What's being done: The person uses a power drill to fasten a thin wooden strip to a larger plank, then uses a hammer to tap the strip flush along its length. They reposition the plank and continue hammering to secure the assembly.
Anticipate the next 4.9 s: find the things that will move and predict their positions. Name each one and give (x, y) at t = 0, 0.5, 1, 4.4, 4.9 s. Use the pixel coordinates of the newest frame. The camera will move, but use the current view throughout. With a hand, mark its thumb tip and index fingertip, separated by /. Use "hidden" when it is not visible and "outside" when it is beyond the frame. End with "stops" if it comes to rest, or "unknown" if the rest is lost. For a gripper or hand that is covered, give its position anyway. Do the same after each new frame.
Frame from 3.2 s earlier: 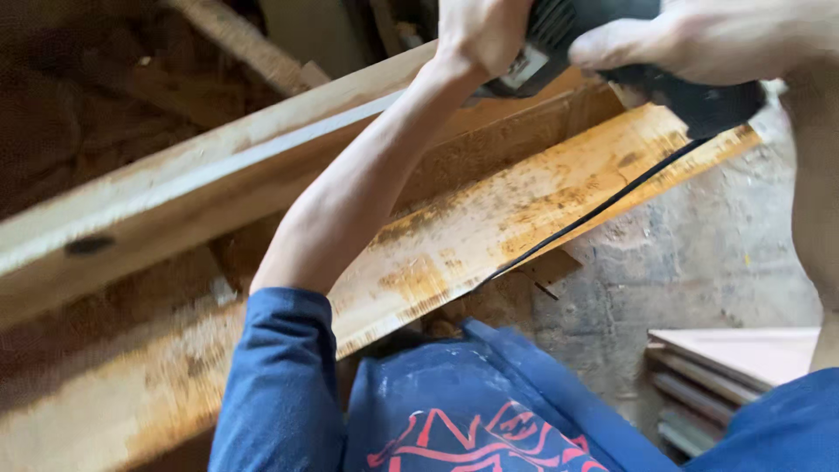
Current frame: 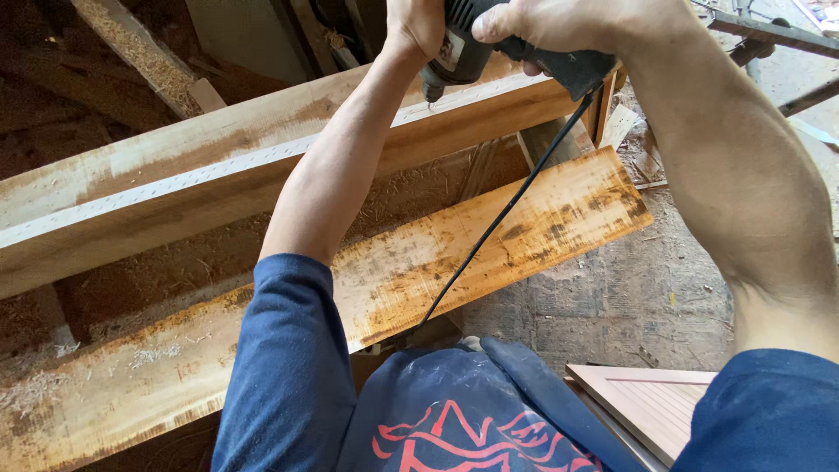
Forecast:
dark corded power drill: (505, 39) (500, 40) (466, 32) (485, 27) (482, 28)
left hand: (440, 0)/(438, 4) outside/(433, 2) (395, 6)/(395, 10) unknown
right hand: (480, 26)/(500, 35) (474, 24)/(493, 39) (449, 38)/(471, 47) (475, 34)/(500, 42) (475, 32)/(504, 39)

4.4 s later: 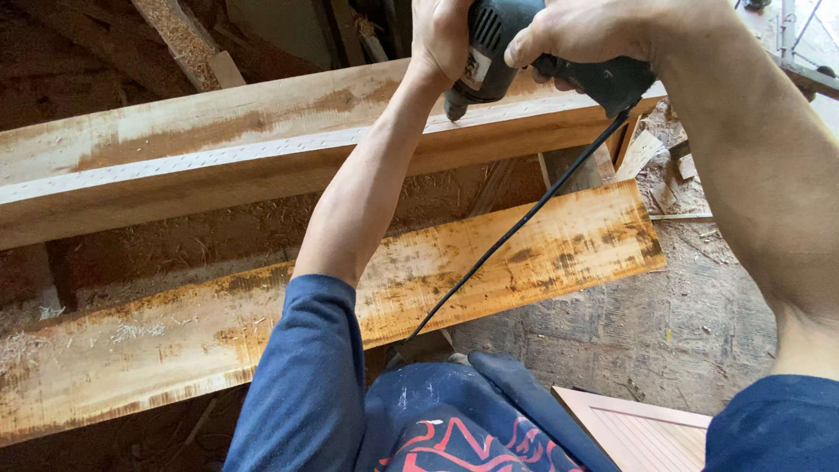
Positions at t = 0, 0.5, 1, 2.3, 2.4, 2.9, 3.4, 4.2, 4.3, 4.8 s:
dark corded power drill: (524, 50) (522, 50) (522, 49) (519, 51) (517, 50) (512, 46) (583, 101) outside outside outside
right hand: (513, 57)/(538, 67) (513, 54)/(543, 65) (508, 60)/(530, 53) (504, 68)/(516, 54) (497, 68)/(500, 52) (494, 62)/(508, 53) (559, 128)/(567, 67) outside outside outside

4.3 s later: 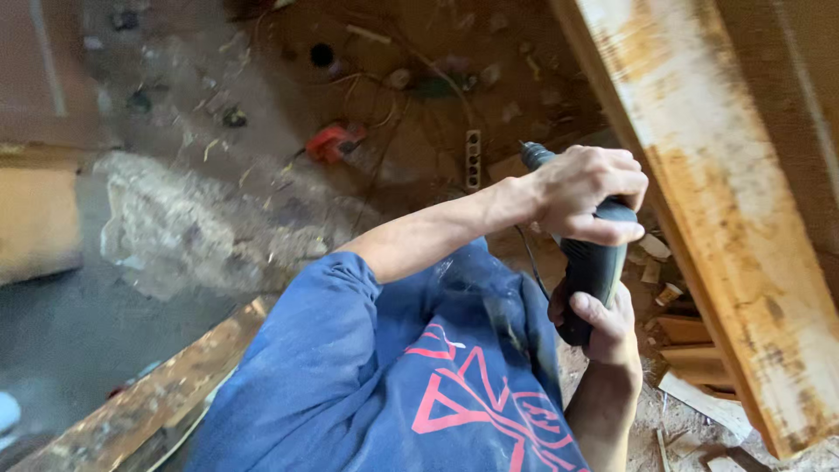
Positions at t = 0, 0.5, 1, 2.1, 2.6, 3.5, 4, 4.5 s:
dark corded power drill: (593, 243) (449, 158) (446, 93) (476, 123) (479, 98) (479, 98) hidden hidden
left hand: (632, 235)/(622, 207) (463, 127)/(459, 127) (367, 49)/(383, 72) (416, 98)/(410, 96) (435, 86)/(433, 84) (430, 49)/(431, 52) outside outside
right hand: (580, 299)/(567, 276) (439, 202)/(449, 193) (429, 122)/(466, 126) (466, 130)/(487, 129) (464, 87)/(468, 74) (423, 118)/(435, 113) outside outside

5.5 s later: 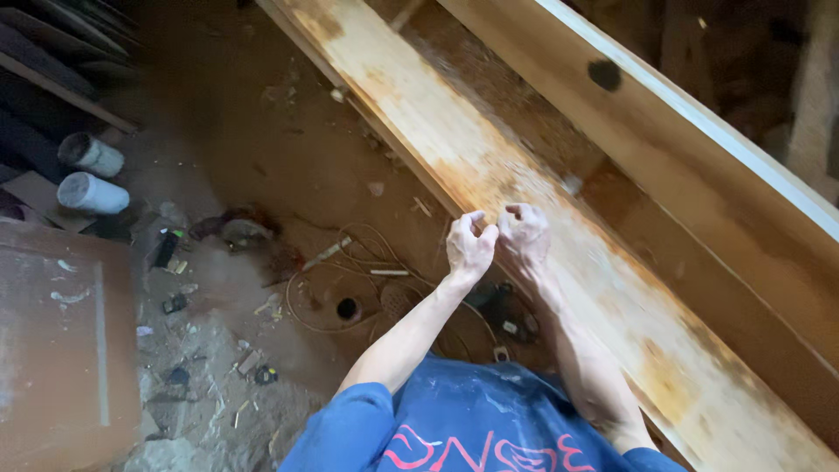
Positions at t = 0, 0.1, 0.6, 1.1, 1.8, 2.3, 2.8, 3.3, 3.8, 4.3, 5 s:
claw hammer: hidden hidden hidden hidden outside outside outside outside (357, 14) outside (365, 100)
long plank with pale dotted edge: (682, 164) (682, 164) (682, 164) (682, 164) (682, 164) (682, 164) outside outside outside outside outside
long orange-stained plank: (551, 236) (551, 236) (551, 236) (551, 236) (551, 236) (551, 236) (551, 236) (551, 236) (551, 236) (551, 236) (330, 24)
left hand: (494, 225)/(481, 214) (468, 206)/(463, 200) (320, 168)/(321, 167) (281, 103)/(284, 105) outside outside outside outside outside outside (351, 3)/(350, 4)
right hand: (504, 216)/(511, 209) (475, 197)/(481, 194) (390, 121)/(398, 119) (349, 72)/(355, 71) (315, 5)/(326, 16) outside outside (365, 11)/(368, 19) (377, 25)/(380, 39) (403, 7)/(404, 22) (382, 114)/(382, 131)

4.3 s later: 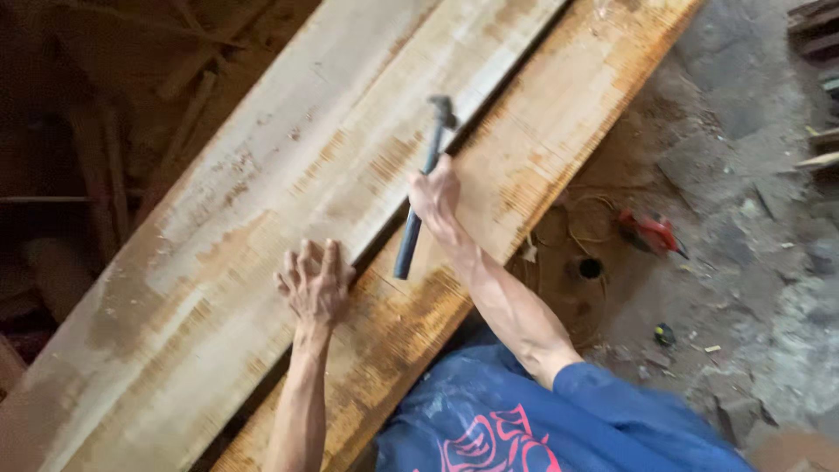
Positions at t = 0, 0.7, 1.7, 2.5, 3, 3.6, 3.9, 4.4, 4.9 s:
claw hammer: (425, 181) (557, 190) (576, 206) (400, 232) (396, 264) (433, 321) (589, 281) (602, 256) (612, 221)
long plank with pale dotted edge: (341, 197) (230, 301) stops
long orange-stained plank: (485, 216) (405, 303) (518, 158) (380, 339) (344, 399) (422, 332) (470, 263) (500, 245) (578, 150)
left hand: (352, 271)/(333, 243) (376, 276)/(357, 291) (369, 278)/(357, 299) (379, 387)/(363, 404) outside/(347, 459) outside (320, 405)/(318, 408) (435, 271)/(403, 290) (464, 238)/(424, 263)
right hand: (413, 171)/(425, 172) (539, 183)/(554, 182) (548, 185)/(565, 187) (417, 235)/(420, 220) (412, 269)/(416, 254) (430, 325)/(431, 299) (562, 253)/(588, 252) (578, 230)/(585, 230) (592, 198)/(596, 204)

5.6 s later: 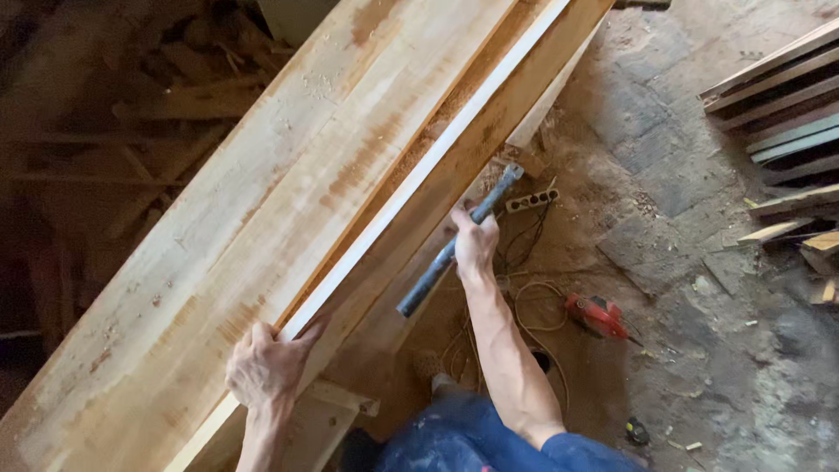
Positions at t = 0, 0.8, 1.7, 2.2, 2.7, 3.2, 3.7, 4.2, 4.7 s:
claw hammer: (464, 236) (430, 224) (394, 294) outside outside outside outside outside outside
long orange-stained plank: (419, 216) (327, 357) outside outside outside outside outside outside outside
left hand: (324, 325)/(279, 344) (317, 370)/(269, 380) outside outside outside outside outside outside outside
right hand: (457, 207)/(461, 206) (398, 207)/(460, 197) (369, 262)/(388, 249) outside outside outside outside outside outside

